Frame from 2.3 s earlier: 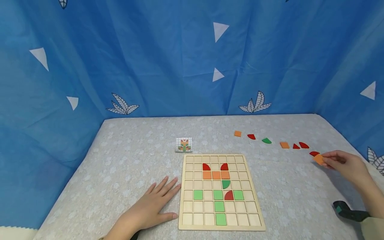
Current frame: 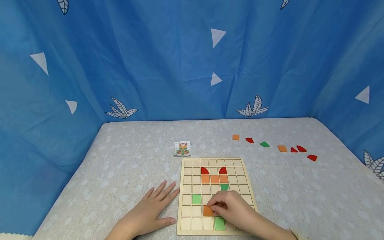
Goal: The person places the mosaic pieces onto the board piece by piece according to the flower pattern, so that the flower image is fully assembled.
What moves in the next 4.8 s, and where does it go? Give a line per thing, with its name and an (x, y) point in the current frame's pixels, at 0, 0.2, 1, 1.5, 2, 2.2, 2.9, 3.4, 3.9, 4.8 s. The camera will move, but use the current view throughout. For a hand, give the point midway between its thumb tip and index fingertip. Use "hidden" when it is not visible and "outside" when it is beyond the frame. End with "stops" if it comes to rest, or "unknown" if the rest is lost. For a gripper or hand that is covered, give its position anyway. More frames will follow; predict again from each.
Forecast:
orange square tile: (282, 149) (282, 149) (282, 149) (282, 149) (282, 149) (282, 149) (279, 146) (279, 147) (269, 146) (237, 187)
right hand: (209, 212) (208, 213) (214, 203) (255, 169) (286, 148) (289, 148) (282, 147) (283, 148) (272, 146) (238, 187)

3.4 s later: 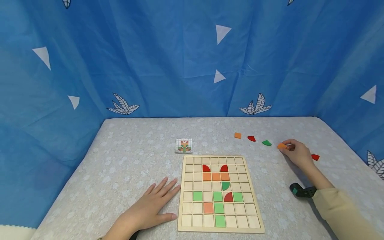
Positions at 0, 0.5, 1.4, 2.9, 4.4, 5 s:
orange square tile: (281, 146) (272, 145) (238, 186) (229, 208) stops
right hand: (285, 147) (274, 145) (240, 186) (230, 209) (252, 140) (255, 141)

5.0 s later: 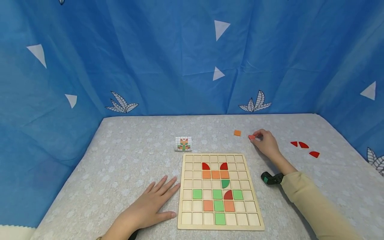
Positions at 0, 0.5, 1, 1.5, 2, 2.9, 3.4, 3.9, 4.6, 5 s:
red quarter-circle tile: (251, 137) (249, 137) (243, 160) (244, 186) (240, 197) (239, 205) stops
right hand: (255, 139) (251, 140) (244, 159) (243, 184) (241, 197) (239, 203) (238, 201) (249, 179) (269, 141) (268, 141)

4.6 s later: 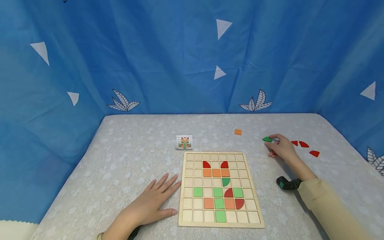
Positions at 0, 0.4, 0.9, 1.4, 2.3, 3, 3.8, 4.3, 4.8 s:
green quarter-circle tile: (267, 139) (267, 139) (267, 140) (263, 141) (243, 159) (221, 184) (218, 182) (218, 183) (216, 178)
right hand: (270, 141) (268, 140) (268, 141) (267, 142) (244, 162) (221, 185) (215, 178) stops

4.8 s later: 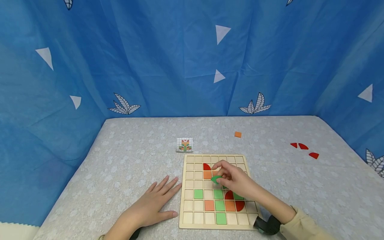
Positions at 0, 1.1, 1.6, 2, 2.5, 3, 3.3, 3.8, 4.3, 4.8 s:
green quarter-circle tile: (216, 179) (213, 181) (212, 181) (210, 184) (212, 186) (211, 183) (210, 184) stops
right hand: (214, 178) (211, 181) (208, 180) (208, 183) (210, 183) (210, 182) (210, 183) (210, 186) stops

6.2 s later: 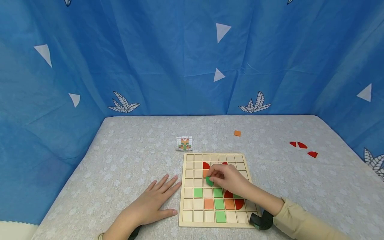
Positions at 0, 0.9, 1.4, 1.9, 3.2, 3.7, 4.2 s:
right hand: (209, 181) (209, 184) (208, 184) (207, 185) (271, 152) (291, 158) (270, 151)

